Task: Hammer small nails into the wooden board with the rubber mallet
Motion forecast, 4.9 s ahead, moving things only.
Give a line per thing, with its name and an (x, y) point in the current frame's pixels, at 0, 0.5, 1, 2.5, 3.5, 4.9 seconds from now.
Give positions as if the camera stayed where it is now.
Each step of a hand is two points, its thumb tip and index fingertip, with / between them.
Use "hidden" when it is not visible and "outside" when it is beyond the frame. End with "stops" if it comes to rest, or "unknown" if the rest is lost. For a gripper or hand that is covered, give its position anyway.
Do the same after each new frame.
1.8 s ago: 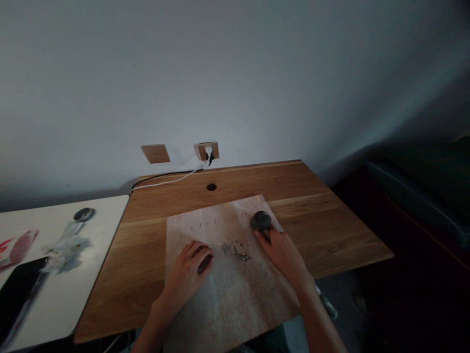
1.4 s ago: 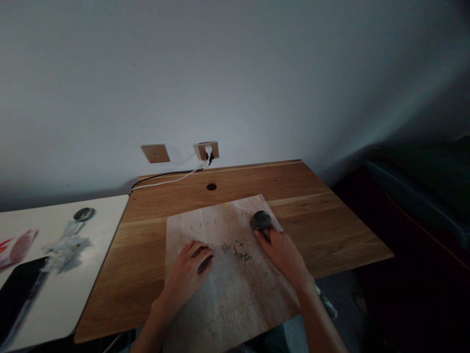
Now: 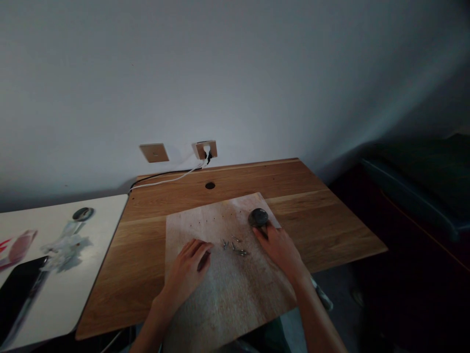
small metal nail: hidden hidden hidden (214, 252) (209, 250) (230, 220)
left hand: (206, 254)/(214, 248) (205, 251)/(210, 242) (206, 252)/(214, 245) (210, 257)/(216, 251) (209, 251)/(208, 253) (228, 220)/(229, 224)

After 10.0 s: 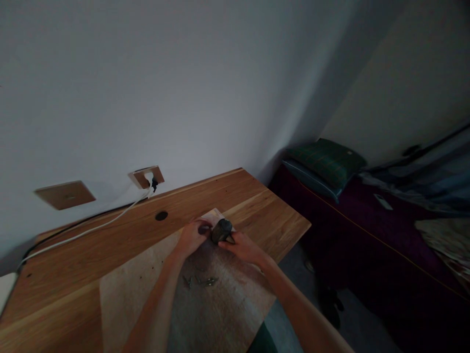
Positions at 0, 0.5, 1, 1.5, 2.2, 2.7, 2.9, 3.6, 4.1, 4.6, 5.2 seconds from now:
black rubber mallet: (222, 231) (222, 231) (223, 231) (222, 231) (223, 231) (223, 229) (223, 221) (219, 218) (219, 222) (224, 230) (225, 229)
left hand: (207, 232)/(213, 228) (206, 231)/(209, 228) (206, 231)/(209, 228) (205, 232)/(210, 227) (206, 232)/(210, 228) (206, 231)/(211, 230) (206, 232)/(211, 230) (206, 232)/(212, 229) (206, 231)/(210, 229) (207, 230)/(211, 226) (200, 273)/(206, 274)
right hand: (219, 245)/(222, 246) (220, 245)/(225, 247) (220, 244)/(225, 247) (220, 245)/(222, 245) (220, 245)/(224, 245) (220, 240)/(228, 248) (219, 232)/(224, 237) (216, 229)/(220, 233) (216, 233)/(221, 237) (222, 240)/(223, 240) (222, 239)/(224, 242)

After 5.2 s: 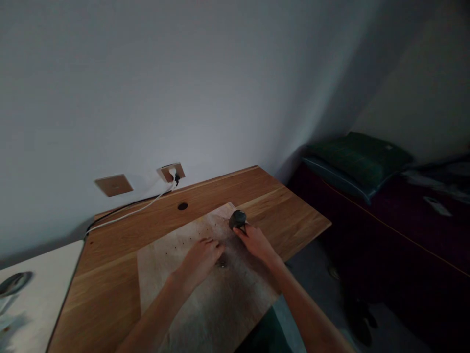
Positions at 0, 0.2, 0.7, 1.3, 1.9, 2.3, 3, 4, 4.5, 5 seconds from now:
black rubber mallet: (238, 221) (237, 221) (238, 220) (238, 221) (238, 220) (239, 220) (239, 221) (239, 221) (224, 215) (220, 216)
left hand: (214, 255)/(220, 257) (215, 255)/(220, 261) (211, 257)/(218, 263) (204, 260)/(213, 260) (211, 226)/(217, 221) (210, 226)/(215, 221) (212, 226)/(216, 221) (214, 224)/(216, 225) (214, 227)/(215, 218) (212, 228)/(215, 217)
right hand: (235, 229)/(237, 232) (235, 229)/(237, 233) (235, 229)/(236, 232) (235, 228)/(236, 232) (235, 228)/(237, 234) (235, 228)/(237, 233) (235, 229)/(237, 232) (235, 229)/(236, 231) (220, 224)/(221, 224) (218, 227)/(220, 226)

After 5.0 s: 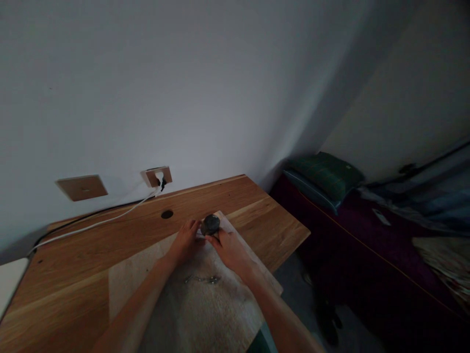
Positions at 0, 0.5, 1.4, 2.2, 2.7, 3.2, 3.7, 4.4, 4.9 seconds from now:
black rubber mallet: (211, 227) (234, 238) stops
left hand: (200, 239)/(204, 227) (199, 236)/(205, 235) (199, 237)/(203, 228) (181, 257)/(183, 256) (192, 243)/(196, 245) (195, 242)/(198, 241) (199, 238)/(199, 240) (195, 239)/(195, 241) (195, 241)/(197, 241)
right hand: (209, 238)/(211, 237) (232, 247)/(231, 247) (231, 247)/(230, 245) (231, 247)/(231, 246) stops

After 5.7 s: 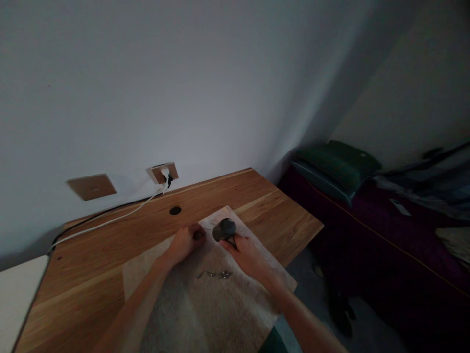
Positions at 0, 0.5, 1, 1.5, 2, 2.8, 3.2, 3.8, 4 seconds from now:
black rubber mallet: (225, 231) (208, 232) (211, 229) (229, 235) stops
left hand: (201, 237)/(202, 238) (209, 251)/(208, 227) (206, 250)/(204, 225) (194, 276)/(194, 275) (186, 244)/(188, 247) (193, 243)/(199, 248) (191, 240)/(199, 245) stops
right hand: (223, 241)/(225, 244) (209, 241)/(209, 238) (211, 239)/(213, 239) (227, 246)/(228, 249) stops

